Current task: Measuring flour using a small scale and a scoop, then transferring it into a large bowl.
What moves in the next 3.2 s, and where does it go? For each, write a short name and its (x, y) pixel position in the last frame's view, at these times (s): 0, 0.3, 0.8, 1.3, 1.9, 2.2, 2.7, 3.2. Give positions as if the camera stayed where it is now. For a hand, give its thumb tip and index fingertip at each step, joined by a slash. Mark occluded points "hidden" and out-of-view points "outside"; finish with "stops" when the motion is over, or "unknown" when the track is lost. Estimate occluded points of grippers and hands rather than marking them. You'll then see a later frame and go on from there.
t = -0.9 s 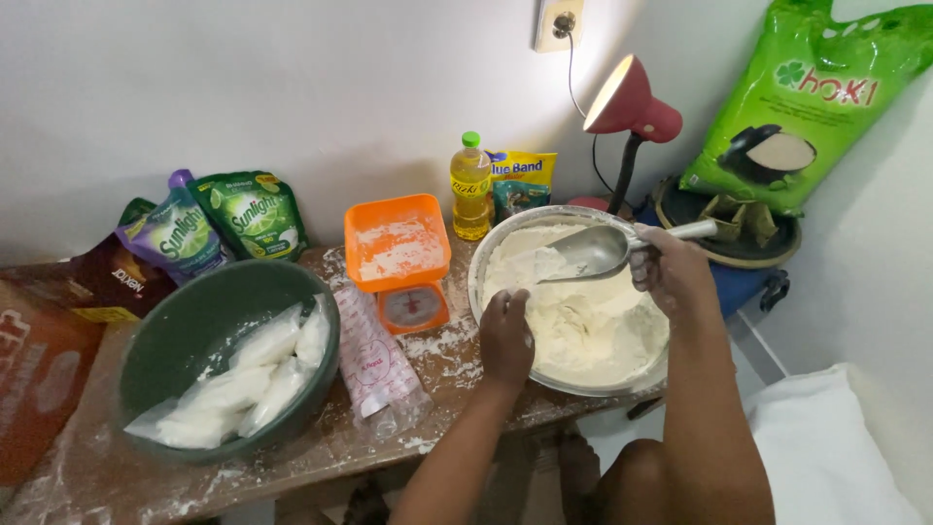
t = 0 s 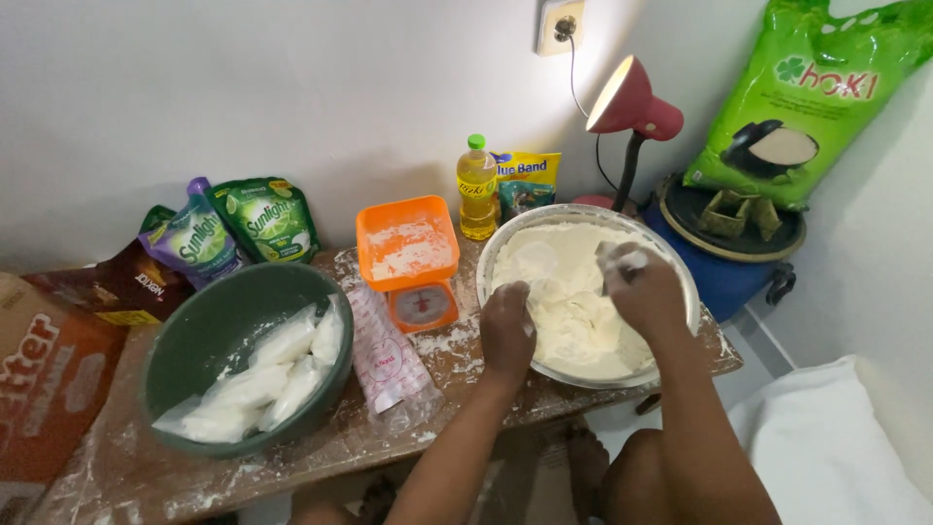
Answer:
metal scoop: (612, 264) (556, 322) (567, 330) stops
small clear plastic bag of flour: (535, 296) (537, 294) (540, 281) (543, 275) (538, 286) (535, 295) (535, 303) (532, 291)
left hand: (520, 302)/(528, 291) (522, 307)/(529, 294) (524, 306)/(530, 296) (526, 282)/(530, 283) (516, 257)/(503, 273) (514, 273)/(515, 278) (528, 293)/(518, 290) (506, 285)/(498, 275)
right hand: (604, 268)/(607, 258) (560, 355)/(546, 341) (559, 239)/(555, 260) (553, 247)/(555, 246) (561, 254)/(563, 262) (555, 271)/(554, 265) (547, 288)/(555, 264) (556, 264)/(560, 269)

